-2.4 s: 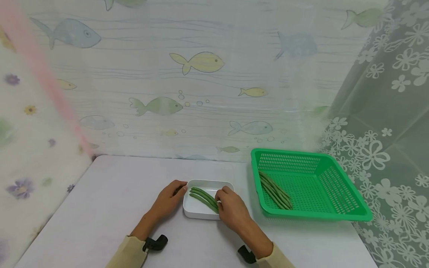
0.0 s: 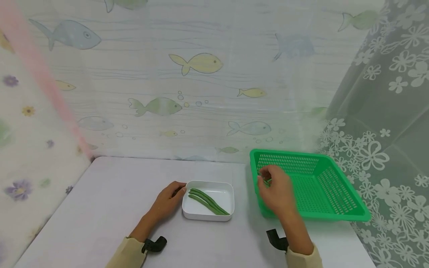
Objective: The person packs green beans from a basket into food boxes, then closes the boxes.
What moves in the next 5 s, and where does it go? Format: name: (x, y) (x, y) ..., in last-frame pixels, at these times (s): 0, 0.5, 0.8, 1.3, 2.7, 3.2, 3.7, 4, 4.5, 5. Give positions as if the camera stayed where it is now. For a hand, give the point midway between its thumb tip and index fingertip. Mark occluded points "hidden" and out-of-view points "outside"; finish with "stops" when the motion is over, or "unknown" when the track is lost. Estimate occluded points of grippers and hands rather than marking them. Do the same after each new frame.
green bean: hidden hidden hidden hidden (275, 189) (276, 189) (277, 190) (278, 191) (280, 190) (281, 182)
right hand: (257, 175) (266, 176) (271, 179) (279, 185) (274, 197) (279, 196) (281, 193) (282, 193) (284, 192) (287, 188)

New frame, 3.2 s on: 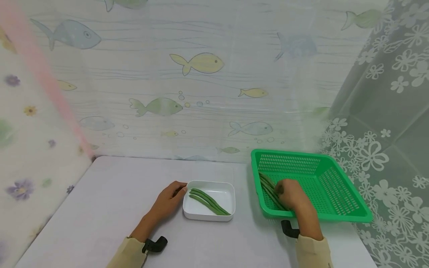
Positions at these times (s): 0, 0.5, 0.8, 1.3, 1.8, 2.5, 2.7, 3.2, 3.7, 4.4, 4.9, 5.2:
green bean: (274, 187) (276, 187) (277, 188) (278, 187) (279, 180) (277, 175) (271, 172) (252, 175) (233, 181) (215, 188) (211, 193) (210, 196)
right hand: (277, 194) (279, 191) (280, 191) (282, 190) (284, 186) (281, 182) (277, 182) (261, 184) (241, 189) (223, 195) (218, 198) (216, 199)

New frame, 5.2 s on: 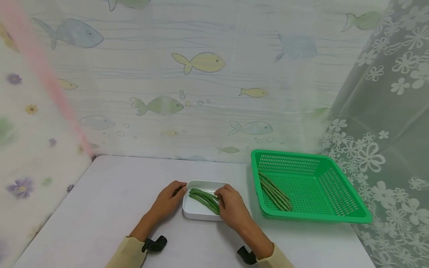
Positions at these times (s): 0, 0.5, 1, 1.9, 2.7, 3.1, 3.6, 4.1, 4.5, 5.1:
right hand: (216, 198) (214, 200) (213, 200) (223, 190) (251, 182) (264, 178) (272, 179) (272, 188) (269, 194) (267, 202)

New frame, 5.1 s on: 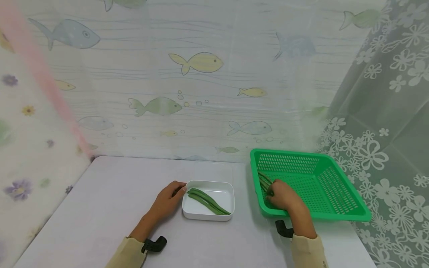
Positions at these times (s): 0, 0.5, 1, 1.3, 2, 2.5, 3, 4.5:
green bean: hidden hidden (270, 191) (270, 189) (269, 183) (271, 179) (272, 174) (231, 174)
right hand: (264, 197) (262, 198) (262, 199) (263, 196) (269, 187) (271, 181) (269, 174) (229, 175)

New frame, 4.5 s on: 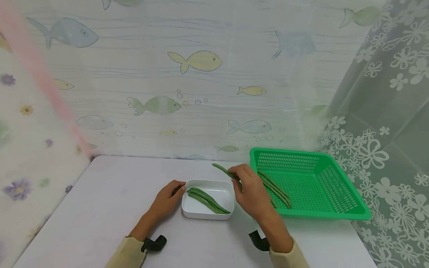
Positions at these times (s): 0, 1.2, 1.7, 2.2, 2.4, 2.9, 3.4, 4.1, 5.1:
green bean: (231, 175) (208, 185) (206, 190) stops
right hand: (229, 176) (206, 186) (204, 190) (203, 192) (204, 193) (205, 193) (203, 192) (212, 187) (238, 166)

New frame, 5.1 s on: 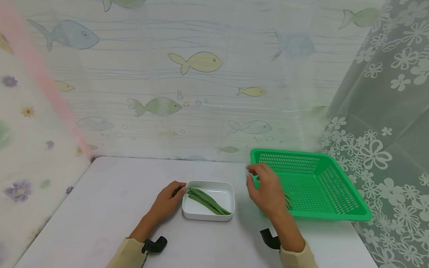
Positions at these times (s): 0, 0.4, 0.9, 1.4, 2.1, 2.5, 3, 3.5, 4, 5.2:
green bean: hidden hidden hidden hidden hidden (271, 192) (271, 190) (272, 188) (273, 186) (275, 181)
right hand: (246, 173) (259, 171) (265, 174) (267, 185) (268, 197) (266, 201) (269, 201) (273, 198) (272, 195) (274, 183)

